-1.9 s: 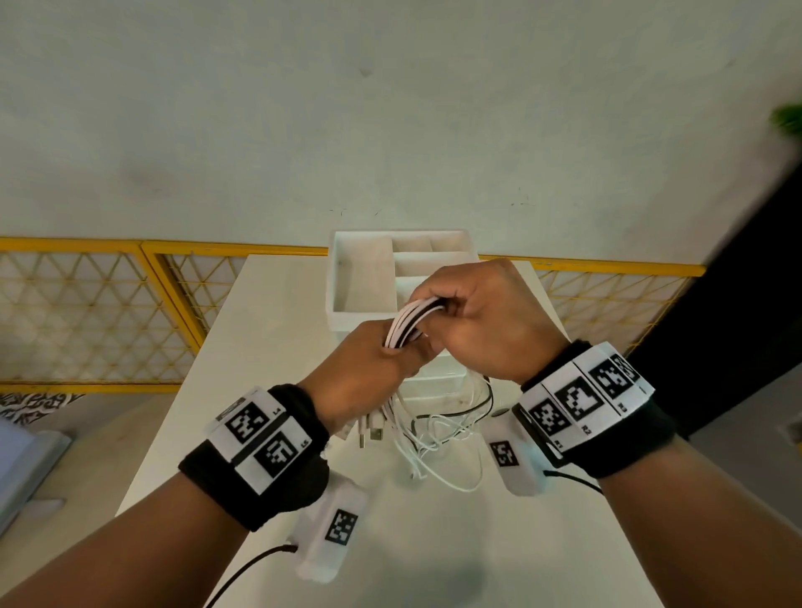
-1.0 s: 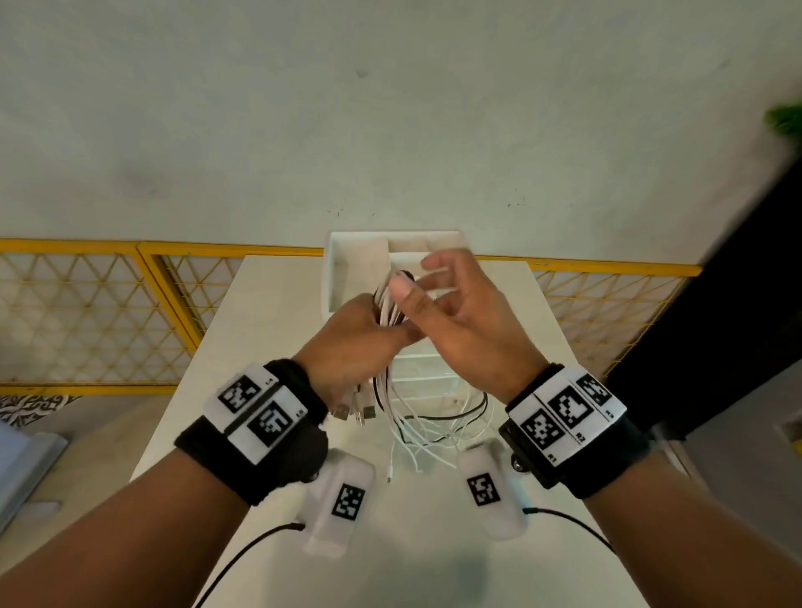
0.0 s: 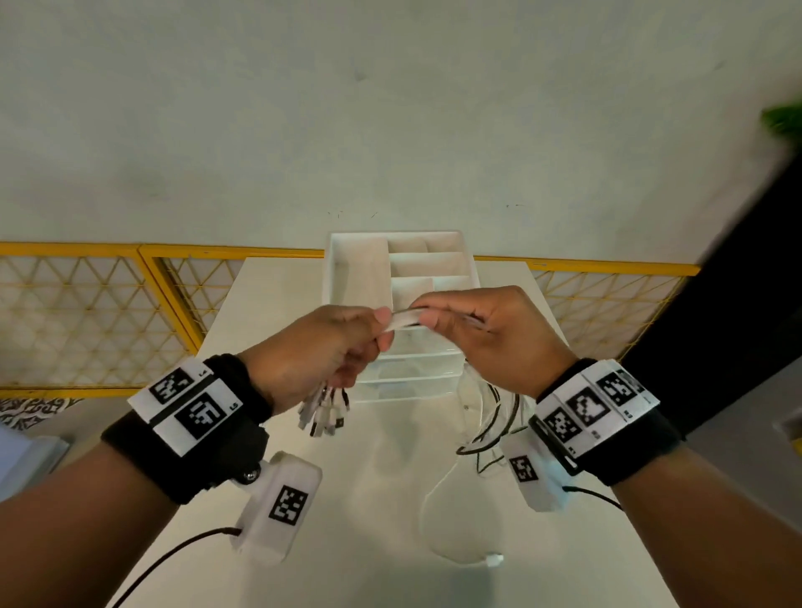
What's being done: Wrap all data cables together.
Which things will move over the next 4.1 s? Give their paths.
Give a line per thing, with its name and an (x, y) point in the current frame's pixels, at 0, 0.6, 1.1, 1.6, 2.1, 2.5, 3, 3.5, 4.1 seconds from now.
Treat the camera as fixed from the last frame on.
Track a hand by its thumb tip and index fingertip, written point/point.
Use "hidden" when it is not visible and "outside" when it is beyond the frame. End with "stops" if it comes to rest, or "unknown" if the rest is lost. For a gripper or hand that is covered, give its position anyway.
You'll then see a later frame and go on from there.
bundle of white and black data cables: (401, 321) (413, 312) (345, 311) (400, 369) (363, 323) (367, 309) (346, 346) (375, 326) (380, 311)
left hand: (390, 308)/(386, 348) (439, 249)/(461, 293) (319, 214)/(335, 266) (431, 405)/(414, 401) (413, 284)/(394, 331) (412, 265)/(407, 300) (396, 293)/(391, 322) (410, 338)/(406, 351) (434, 258)/(429, 298)
right hand: (424, 311)/(407, 309) (440, 257)/(424, 238) (400, 348)/(384, 318) (412, 378)/(414, 338) (462, 284)/(454, 302) (387, 342)/(369, 322) (399, 389)/(407, 374) (428, 310)/(422, 284) (419, 289)/(398, 281)

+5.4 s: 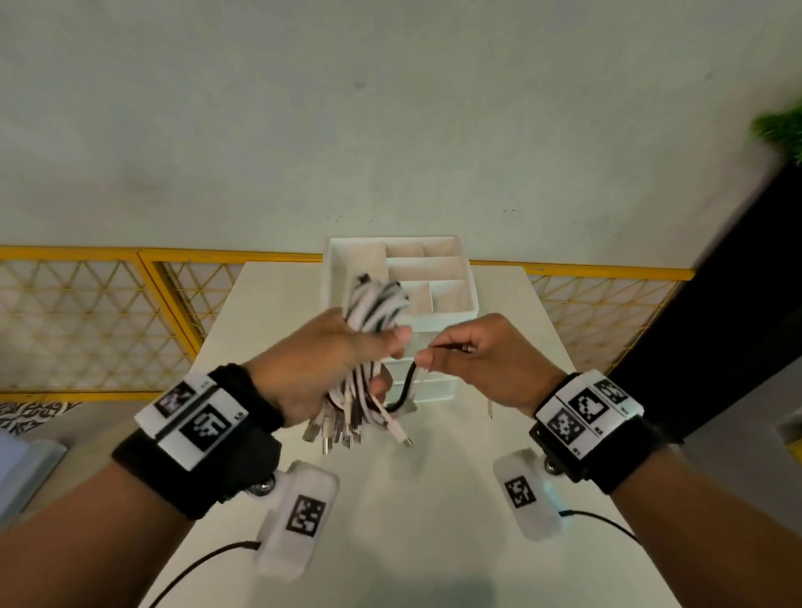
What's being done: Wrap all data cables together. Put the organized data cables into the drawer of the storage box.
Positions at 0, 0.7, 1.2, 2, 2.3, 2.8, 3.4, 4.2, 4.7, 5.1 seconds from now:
bundle of white and black data cables: (363, 357) (371, 323) (371, 325) (377, 330) (380, 326) (380, 308) (379, 324) (386, 387) (413, 391) (436, 392)
clear plastic storage box drawer: (409, 372) (409, 372) (409, 372) (409, 372) (409, 372) (409, 372) (409, 372) (409, 372) (409, 372) (394, 349)
left hand: (412, 335)/(409, 344) (406, 284)/(402, 308) (395, 313)/(405, 324) (409, 277)/(421, 307) (417, 272)/(430, 315) (424, 256)/(424, 304) (406, 334)/(415, 322) (392, 396)/(380, 373) (415, 391)/(407, 388) (411, 361)/(409, 371)
right hand: (418, 355)/(423, 365) (438, 297)/(427, 302) (416, 325)/(390, 316) (411, 297)/(402, 294) (404, 309)/(404, 306) (406, 319)/(386, 307) (368, 382)/(381, 275) (391, 433)/(371, 358) (416, 429)/(407, 368) (442, 429)/(439, 369)

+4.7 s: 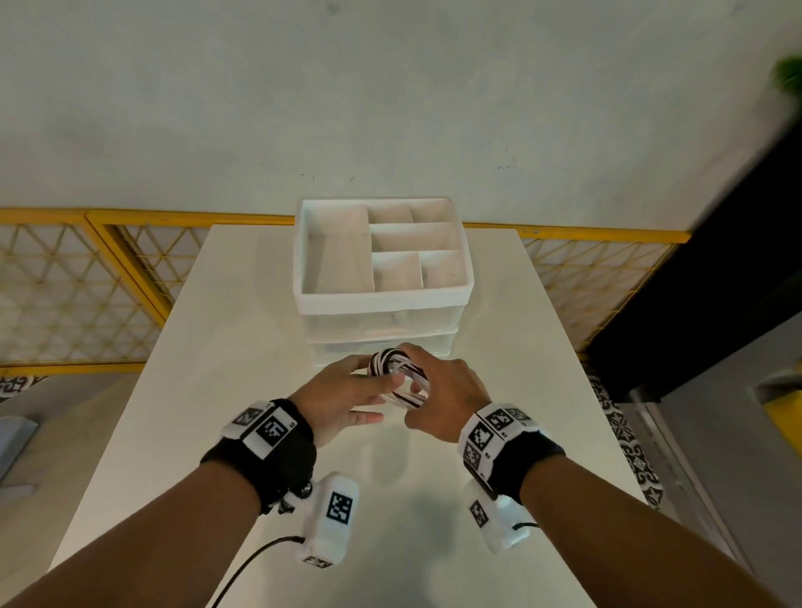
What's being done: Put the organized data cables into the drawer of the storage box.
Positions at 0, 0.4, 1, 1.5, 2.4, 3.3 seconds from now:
bundle of white and black data cables: (401, 376) (426, 374) (418, 355) (385, 373) (395, 371) (382, 350)
clear plastic storage box drawer: (380, 346) (379, 348) (378, 382) (385, 381) (385, 381) (382, 363)
left hand: (404, 378)/(394, 372) (399, 341)/(396, 352) (405, 401)/(404, 417) (379, 367)/(388, 363) (391, 388)/(389, 376) (379, 363)/(384, 347)
right hand: (405, 417)/(394, 350) (433, 414)/(429, 349) (428, 400)/(411, 327) (397, 394)/(364, 358) (401, 405)/(407, 374) (418, 382)/(404, 370)

